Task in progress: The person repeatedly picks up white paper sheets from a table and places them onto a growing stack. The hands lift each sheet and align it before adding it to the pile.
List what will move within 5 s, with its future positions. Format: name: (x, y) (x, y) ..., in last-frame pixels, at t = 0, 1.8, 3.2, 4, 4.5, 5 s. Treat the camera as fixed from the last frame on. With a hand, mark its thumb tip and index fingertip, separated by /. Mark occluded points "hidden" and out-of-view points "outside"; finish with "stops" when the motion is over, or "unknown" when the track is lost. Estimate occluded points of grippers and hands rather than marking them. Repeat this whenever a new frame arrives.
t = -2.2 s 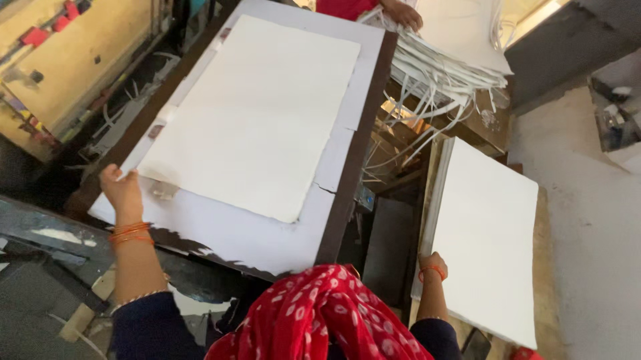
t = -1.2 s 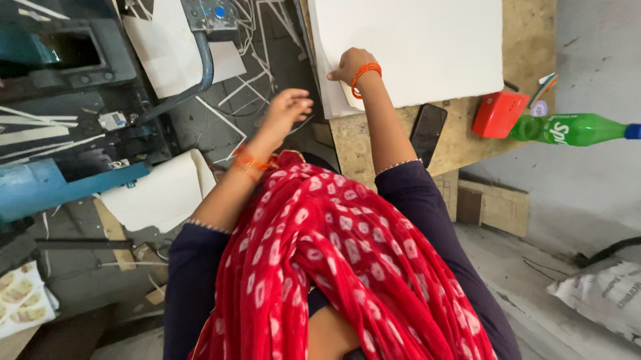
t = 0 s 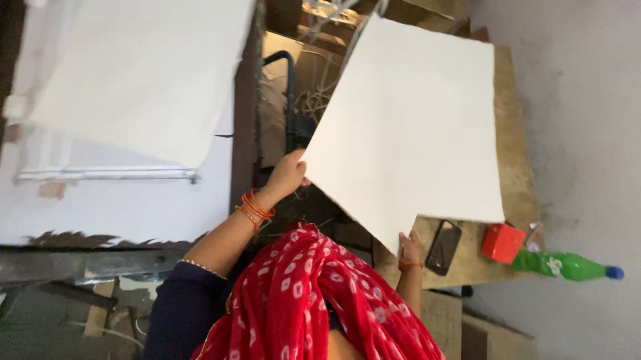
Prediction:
white paper sheet: (369, 135) hidden outside stops
white paper sheet: (459, 130) (433, 162) (353, 121) (136, 63) outside outside
left hand: (300, 165)/(309, 157) (138, 174)/(131, 156) (286, 154)/(289, 147) (66, 153)/(56, 158) (35, 150)/outside (106, 131)/(85, 112)
right hand: (400, 226)/(404, 218) (376, 194)/(386, 190) (402, 206)/(404, 197) (245, 124)/(246, 114) (313, 112)/(313, 108) (377, 169)/(390, 168)

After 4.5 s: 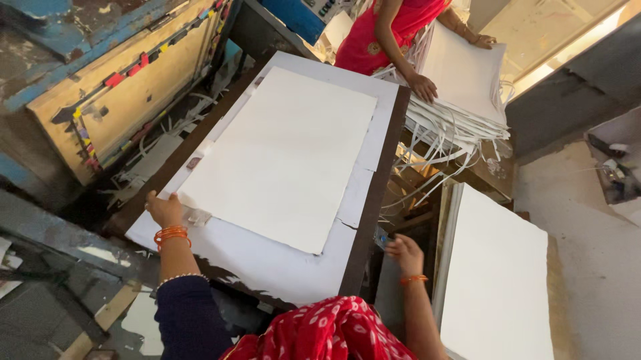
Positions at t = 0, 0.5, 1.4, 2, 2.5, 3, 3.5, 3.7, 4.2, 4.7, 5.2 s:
white paper sheet: (496, 280) (491, 279) (484, 285) (460, 285) (362, 121) (288, 162) (471, 82) stops
white paper sheet: hidden hidden hidden (503, 276) (503, 276) (503, 276) (503, 276) (492, 275) (488, 290) (481, 287) (488, 292)
left hand: (175, 184)/(147, 181) (274, 202)/(267, 184) (438, 325)/(440, 316) (411, 270)/(415, 268) (258, 164)/(259, 164) (194, 188)/(185, 188) (171, 181)/(136, 173) (196, 177)/(171, 160) (410, 288)/(409, 280) (435, 324)/(428, 322) (436, 329)/(433, 321)
right hand: (397, 239)/(395, 234) (428, 311)/(440, 315) (471, 322)/(470, 322) (482, 338)/(479, 333) (410, 224)/(407, 215) (351, 233)/(350, 228) (429, 294)/(441, 305) (429, 311)/(444, 320) (435, 314)/(436, 321) (428, 317)/(430, 325) (464, 318)/(454, 320)

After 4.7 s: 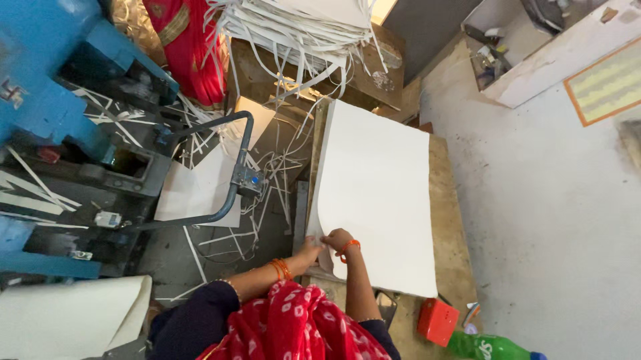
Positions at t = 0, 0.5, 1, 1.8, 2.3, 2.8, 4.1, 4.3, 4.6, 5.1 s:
white paper sheet: (376, 195) (378, 197) (364, 203) (83, 93) (20, 88) stops
white paper sheet: hidden hidden hidden (337, 179) (337, 179) (367, 192) (329, 205) (326, 198) (258, 109) (75, 95)
left hand: (327, 242)/(325, 241) (330, 245)/(329, 240) (286, 206)/(292, 204) outside outside outside (258, 232)/(263, 226) (257, 209)/(262, 200) (138, 148)/(147, 132) outside
right hand: (320, 237)/(327, 243) (351, 226)/(348, 232) (387, 260)/(393, 260) (201, 167)/(212, 149) (260, 164)/(262, 162) (314, 236)/(342, 236) (375, 292)/(382, 294) (360, 279)/(362, 274) (332, 211)/(334, 197) (193, 163)/(193, 157)

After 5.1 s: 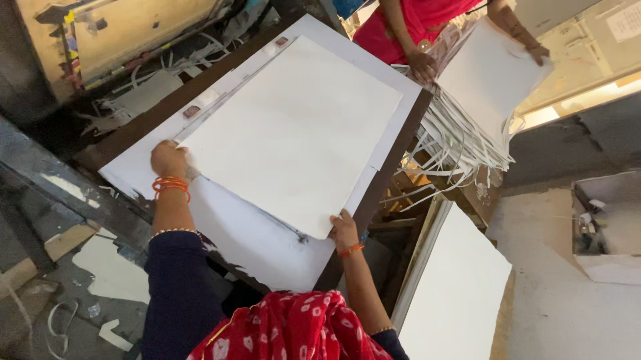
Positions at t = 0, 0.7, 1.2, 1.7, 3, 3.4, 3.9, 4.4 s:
white paper sheet: (292, 135) (494, 101) (494, 101) (494, 101) (494, 101) (494, 101) (494, 101) hidden
white paper sheet: (459, 290) (459, 290) (445, 296) (422, 338) (356, 125) (288, 139) (483, 116) (483, 116)
left hand: (190, 142)/(178, 139) (157, 134)/(127, 115) (318, 228)/(314, 207) (378, 339)/(377, 334) (249, 132)/(247, 130) (183, 141)/(172, 137) (159, 133)/(136, 119) (258, 220)/(252, 201)
right hand: (333, 216)/(331, 208) (392, 308)/(407, 316) (383, 324)/(391, 338) (375, 329)/(385, 328) (386, 231)/(385, 221) (322, 221)/(322, 213) (390, 283)/(396, 288) (373, 315)/(383, 326)

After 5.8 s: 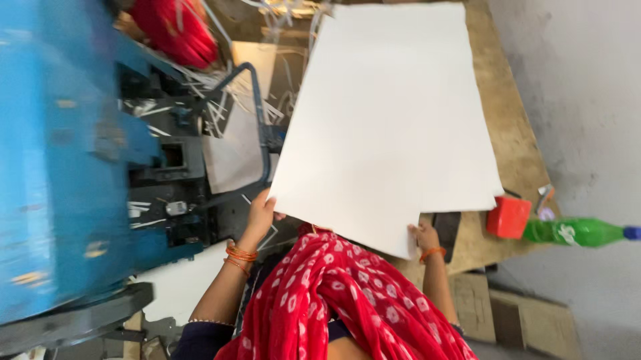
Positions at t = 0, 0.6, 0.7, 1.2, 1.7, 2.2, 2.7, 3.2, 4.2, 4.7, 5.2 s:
white paper sheet: (356, 130) (137, 47) (109, 64) (102, 117) (58, 116) (58, 116) (58, 116) (58, 116) (58, 116) hidden hidden
white paper sheet: (456, 115) (456, 115) (456, 115) (456, 115) (424, 101) (418, 155) (407, 126) (349, 131) (126, 103) (113, 131) (113, 131)
white paper sheet: hidden hidden hidden hidden hidden hidden hidden (446, 92) (446, 92) (437, 88) (435, 136)
left hand: (275, 195)/(281, 188) (22, 167)/(28, 170) (34, 179)/(31, 186) (30, 217)/(23, 225) (21, 221)/outside (312, 207)/(315, 196) (350, 197)/(352, 188) (273, 188)/(275, 174) (58, 200)/(48, 206) (32, 229)/outside unknown
right hand: (409, 220)/(412, 217) (267, 103)/(262, 95) (237, 109)/(234, 102) (262, 128)/(264, 123) (347, 168)/(368, 169) (351, 181)/(365, 182) (380, 176)/(391, 168) (401, 210)/(403, 198) (222, 138)/(222, 129) (333, 147)/(354, 141) (367, 180)/(379, 170)

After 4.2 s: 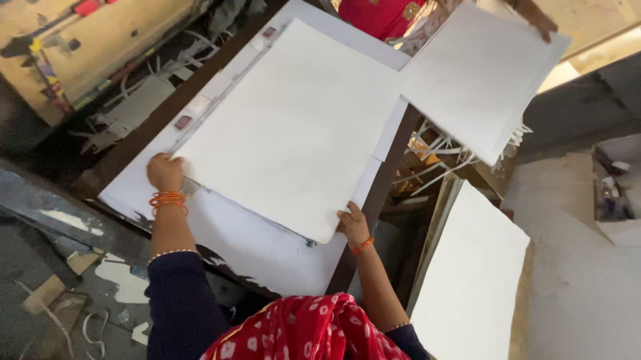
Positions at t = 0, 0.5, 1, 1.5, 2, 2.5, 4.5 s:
white paper sheet: (292, 130) (265, 137) (265, 137) hidden hidden hidden hidden
white paper sheet: (471, 275) (469, 279) (444, 311) (439, 317) (421, 277) (410, 254) (242, 181)
left hand: (185, 152)/(172, 149) (146, 157)/(113, 142) unknown
right hand: (340, 211)/(339, 201) (398, 276)/(411, 281) (399, 317)/(409, 315) (402, 319)/(403, 321) outside (433, 357)/(440, 346) (397, 337)/(415, 331)

